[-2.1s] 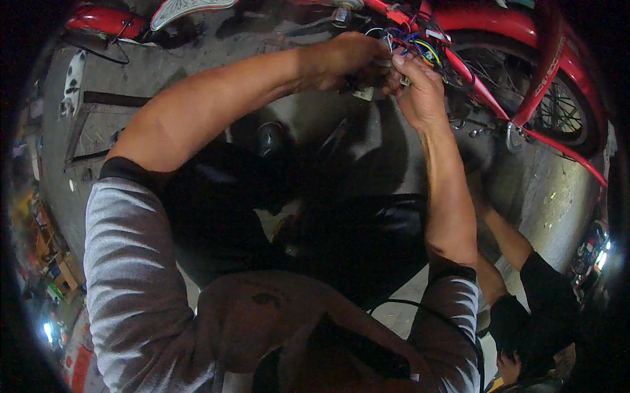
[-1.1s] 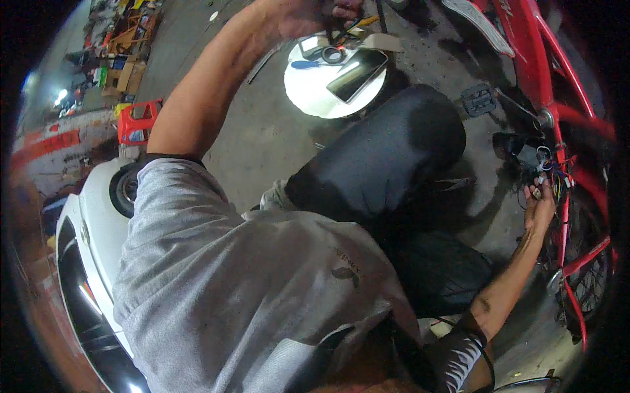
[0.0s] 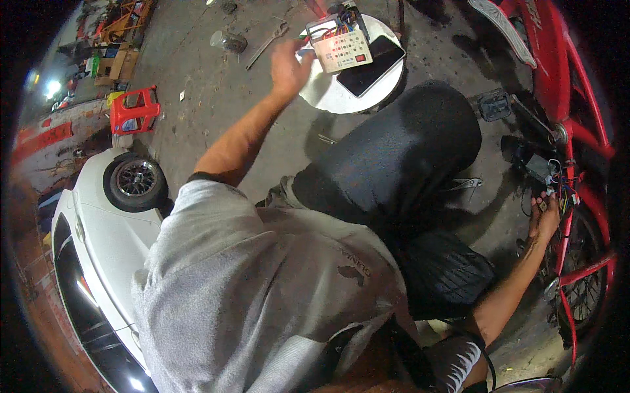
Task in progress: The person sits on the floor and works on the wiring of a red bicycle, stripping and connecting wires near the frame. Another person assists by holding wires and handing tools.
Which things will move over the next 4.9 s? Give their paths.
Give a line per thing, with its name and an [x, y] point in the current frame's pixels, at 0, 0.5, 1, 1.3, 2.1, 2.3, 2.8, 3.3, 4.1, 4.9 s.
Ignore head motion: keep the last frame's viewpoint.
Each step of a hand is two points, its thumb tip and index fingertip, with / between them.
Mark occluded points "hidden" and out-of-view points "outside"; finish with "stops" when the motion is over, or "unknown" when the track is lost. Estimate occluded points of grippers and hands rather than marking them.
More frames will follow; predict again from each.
left hand: [313, 52]/[305, 42] [366, 53]/[368, 45] [459, 53]/[456, 48] [536, 177]/[529, 170] [540, 195]/[540, 194] [546, 188]/[545, 187] [547, 184]/[546, 185] [547, 194]/[547, 193] stops
right hand: [553, 195]/[548, 191] [553, 194]/[548, 191] [551, 190]/[546, 183] [551, 190]/[543, 182] [530, 205]/[538, 197] [529, 203]/[538, 197] [542, 212]/[544, 211] [542, 222]/[549, 215] [542, 226]/[548, 221] [540, 220]/[545, 215]

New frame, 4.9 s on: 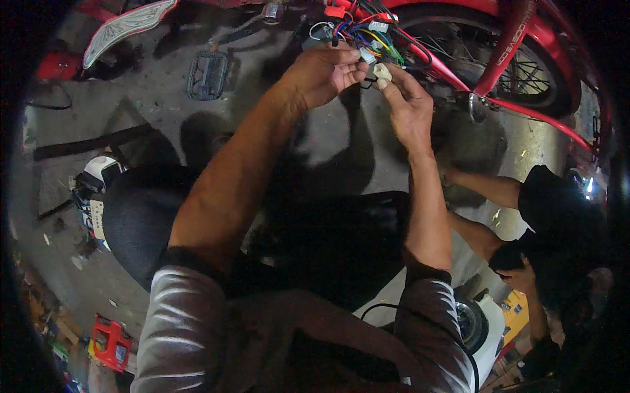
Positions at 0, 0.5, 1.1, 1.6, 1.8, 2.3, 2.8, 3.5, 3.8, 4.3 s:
left hand: [354, 51]/[356, 49] [353, 53]/[355, 54] [352, 53]/[352, 54] [351, 51]/[354, 52] [356, 49]/[358, 51] [351, 50]/[356, 49] [353, 52]/[355, 55] [272, 26]/[283, 39] [98, 87]/[106, 71] [47, 161]/[46, 137]
right hand: [382, 84]/[382, 70] [373, 81]/[379, 69] [373, 78]/[377, 67] [372, 74]/[375, 65] [372, 72]/[375, 64] [369, 62]/[373, 58] [362, 61]/[369, 57] [323, 158]/[326, 149] [324, 144]/[326, 132] [321, 139]/[324, 131]

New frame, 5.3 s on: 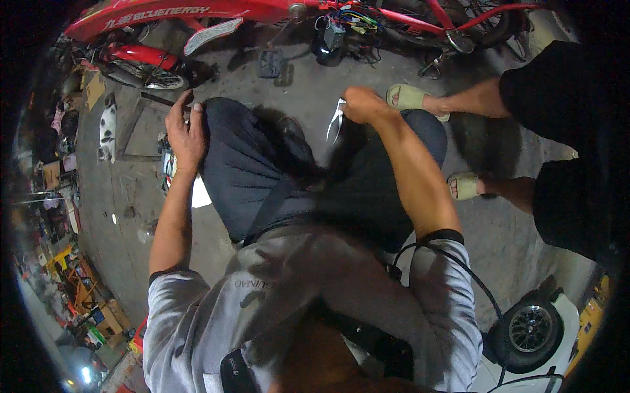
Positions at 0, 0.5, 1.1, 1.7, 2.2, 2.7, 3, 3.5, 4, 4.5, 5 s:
left hand: [196, 105]/[188, 92] [202, 115]/[191, 103] [213, 106]/[201, 94] [214, 105]/[202, 94] [212, 107]/[203, 96] [199, 109]/[194, 99] [199, 109]/[196, 98] [198, 109]/[197, 100] [195, 108]/[198, 103] [234, 83]/[233, 69] [354, 36]/[358, 38]
right hand: [345, 108]/[349, 105] [337, 107]/[341, 100] [349, 106]/[357, 100] [352, 109]/[357, 102] [348, 109]/[353, 100] [346, 111]/[350, 107] [347, 112]/[349, 109] [348, 112]/[348, 110] [346, 111]/[350, 109] [341, 88]/[343, 87] [373, 39]/[377, 30]

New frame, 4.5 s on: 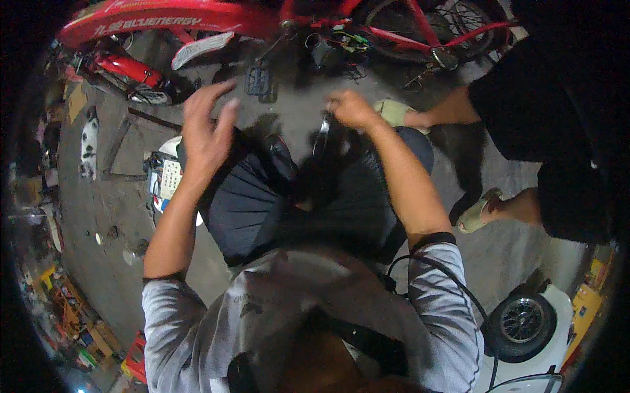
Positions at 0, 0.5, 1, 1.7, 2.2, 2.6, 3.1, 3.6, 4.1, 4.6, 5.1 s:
left hand: [230, 103]/[228, 88] [344, 54]/[347, 57] [337, 50]/[341, 51] [322, 44]/[327, 47] [324, 47]/[327, 47] [327, 57]/[331, 52] [326, 60]/[329, 54] [326, 62]/[331, 56] [319, 50]/[322, 51] [318, 50]/[322, 51] [328, 50]/[328, 53]
right hand: [330, 106]/[330, 104] [362, 57]/[365, 48] [354, 57]/[354, 50] [343, 57]/[345, 49] [342, 59]/[345, 55] [339, 63]/[341, 58] [335, 66]/[337, 59] [337, 66]/[339, 60] [338, 65]/[340, 60] [335, 65]/[338, 60] [337, 59]/[340, 55]

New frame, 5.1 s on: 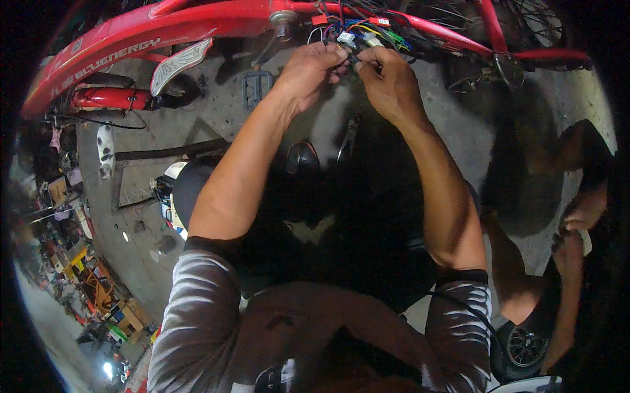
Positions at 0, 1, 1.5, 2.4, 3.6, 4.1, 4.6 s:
left hand: [345, 51]/[346, 54] [347, 56]/[347, 61] [315, 32]/[320, 38] [334, 50]/[336, 54] [336, 63]/[339, 61] [334, 55]/[338, 55] [333, 59]/[341, 56]
right hand: [359, 64]/[364, 55] [356, 65]/[359, 66] [382, 65]/[381, 68] [361, 67]/[355, 61] [358, 73]/[357, 70] stops

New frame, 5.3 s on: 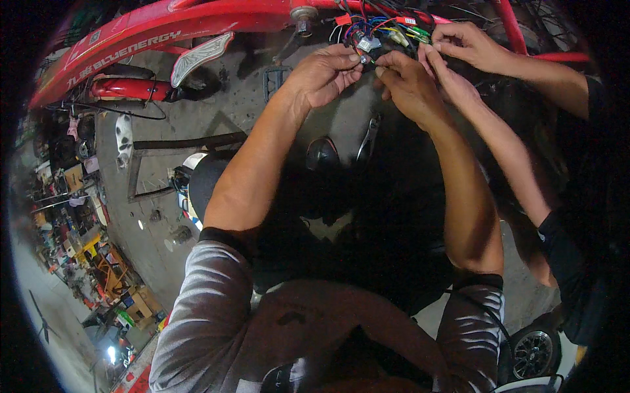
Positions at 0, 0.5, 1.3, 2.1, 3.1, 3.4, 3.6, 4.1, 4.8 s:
left hand: [355, 56]/[359, 53] [352, 62]/[362, 58] [348, 67]/[358, 65] [336, 64]/[343, 65] [329, 62]/[333, 61] [331, 62]/[335, 62] [332, 61]/[338, 62] [327, 61]/[334, 61] [327, 59]/[330, 59]
right hand: [379, 69]/[377, 66] [377, 73]/[379, 66] [382, 69]/[385, 58] [345, 62]/[350, 64] [343, 59]/[340, 62] stops

